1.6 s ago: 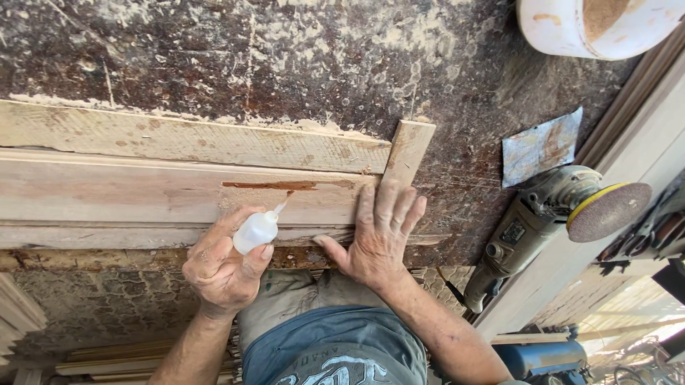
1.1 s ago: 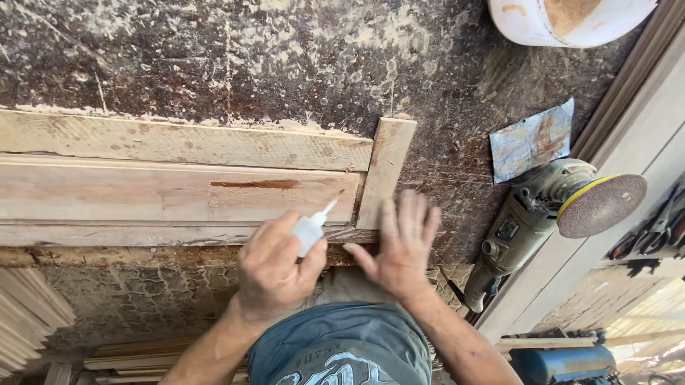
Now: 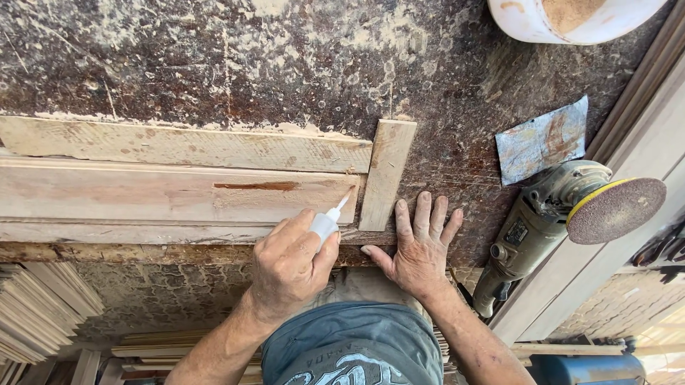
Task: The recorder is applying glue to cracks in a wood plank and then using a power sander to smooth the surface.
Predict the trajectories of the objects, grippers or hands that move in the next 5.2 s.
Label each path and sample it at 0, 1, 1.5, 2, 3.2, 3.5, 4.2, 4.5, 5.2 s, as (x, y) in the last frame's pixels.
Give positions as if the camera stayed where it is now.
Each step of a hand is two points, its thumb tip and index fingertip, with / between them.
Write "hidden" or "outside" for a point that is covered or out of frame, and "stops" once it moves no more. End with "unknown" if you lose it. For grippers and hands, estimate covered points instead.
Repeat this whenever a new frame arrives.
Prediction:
small white glue bottle: (324, 225) hidden hidden hidden (327, 235) (328, 234) (310, 231) (320, 225) (232, 233)
left hand: (334, 237)/(319, 238) outside unknown
right hand: (366, 252)/(403, 203) outside outside outside (404, 240)/(437, 209) (404, 239)/(438, 209) (405, 236)/(437, 205) (403, 236)/(436, 205) (397, 232)/(428, 197)

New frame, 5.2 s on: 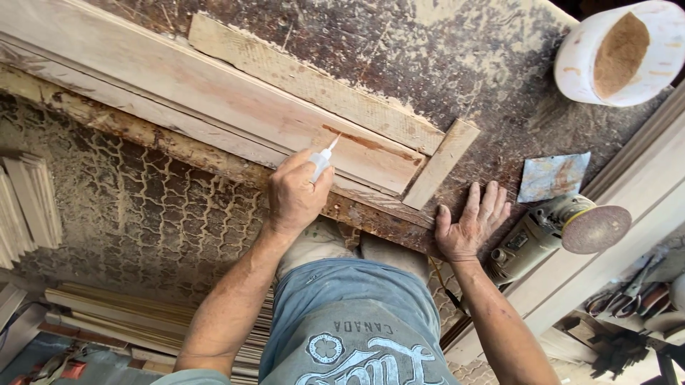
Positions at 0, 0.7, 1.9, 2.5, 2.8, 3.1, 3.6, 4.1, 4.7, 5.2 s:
small white glue bottle: (320, 161) (271, 156) (508, 212) (541, 218) stops
olive power sander with small yellow-black pad: outside outside outside outside outside outside outside (198, 195) (246, 220) (313, 198)
left hand: (328, 168)/(320, 174) (284, 157)/(277, 170) (336, 222)/(329, 205) (14, 3)/outside outside outside outside/(47, 135) (106, 203)/(96, 189) (215, 285)/(212, 261) (262, 248)/(264, 253)
right hand: (442, 206)/(477, 184) (440, 211)/(474, 189) (500, 200)/(525, 201) (451, 249)/(477, 259) (274, 201)/(290, 191) (1, 44)/(52, 22) outside (120, 268)/(158, 209) (217, 241)/(252, 204) (293, 224)/(306, 193)

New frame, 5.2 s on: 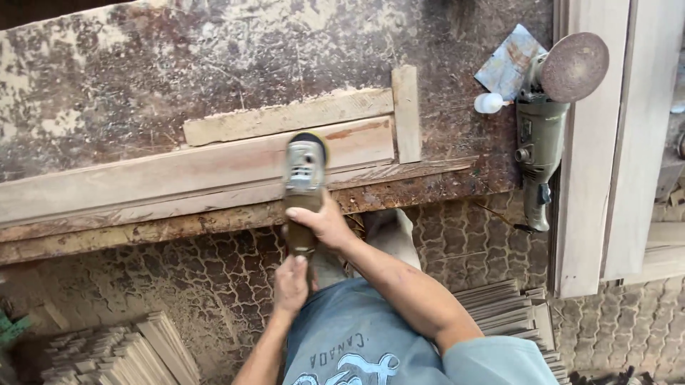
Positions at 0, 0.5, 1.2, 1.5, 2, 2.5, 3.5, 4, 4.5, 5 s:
olive power sander with small yellow-black pad: (303, 195) (354, 185) (358, 177) (339, 176) (357, 178) (299, 188) (384, 203) (313, 215) (273, 222) (174, 256)
left hand: (300, 258)/(310, 268) (341, 247)/(345, 260) (345, 240)/(347, 255) (328, 240)/(334, 251) (340, 245)/(342, 254) (298, 252)/(310, 265) (356, 262)/(356, 267) (302, 274)/(312, 282) (286, 286)/(298, 289) (187, 308)/(210, 284)
right hand: (292, 212)/(296, 194) (340, 205)/(343, 189) (343, 197)/(347, 182) (324, 197)/(324, 187) (333, 199)/(331, 192) (284, 212)/(288, 196) (363, 221)/(360, 211) (298, 235)/(301, 220) (262, 249)/(274, 223) (165, 270)/(176, 249)

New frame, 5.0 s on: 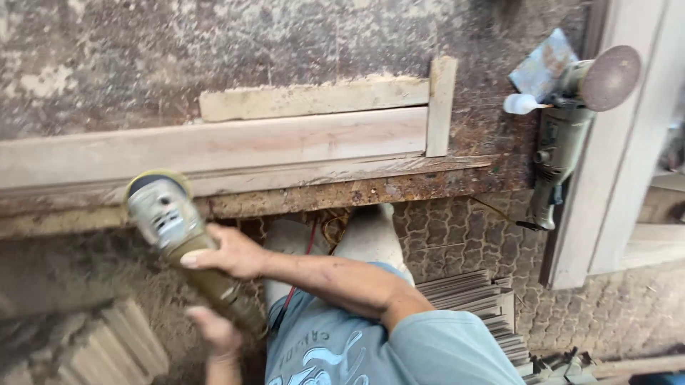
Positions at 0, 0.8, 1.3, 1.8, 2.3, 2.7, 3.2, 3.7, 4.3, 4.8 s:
small white glue bottle: (520, 104) (520, 107) (379, 197) (343, 175) (344, 172) (343, 171) (326, 166) (376, 145) (392, 124) (366, 134)
olive power sander with small yellow-black pad: (193, 251) (126, 185) (188, 212) stops
left hand: (192, 307)/(211, 281) (151, 195)/(100, 189) (385, 221)/(370, 224) (353, 197)/(347, 192) (354, 197)/(347, 194) (354, 195)/(348, 191) (337, 191)/(331, 189) (375, 178)/(370, 171) (387, 158)/(383, 151) (369, 165)/(364, 163)
right hand: (184, 267)/(185, 244) (509, 108)/(540, 104) (385, 214)/(386, 199) (441, 155)/(456, 139) (444, 150)/(456, 132) (443, 148)/(456, 130) (443, 148)/(456, 131) (454, 148)/(467, 132) (447, 150)/(460, 135) (451, 150)/(462, 136)

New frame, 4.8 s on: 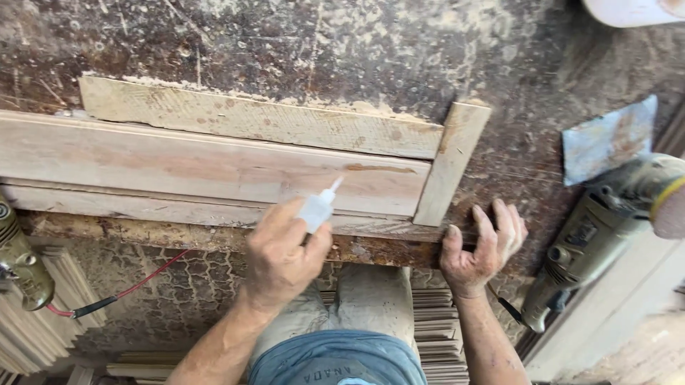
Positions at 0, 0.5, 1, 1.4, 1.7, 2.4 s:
small white glue bottle: (316, 210) (417, 312) (555, 246) stops
olive power sander with small yellow-black pad: (18, 259) (18, 259) (18, 259) outside outside (161, 353)
left hand: (325, 225)/(320, 219) (396, 309)/(391, 289) (116, 271)/(70, 280) (37, 285)/(34, 278) outside outside/(186, 346)
right hand: (452, 229)/(477, 210) (395, 297)/(406, 265) (519, 233)/(588, 232) (178, 313)/(187, 283) outside (236, 317)/(242, 264)

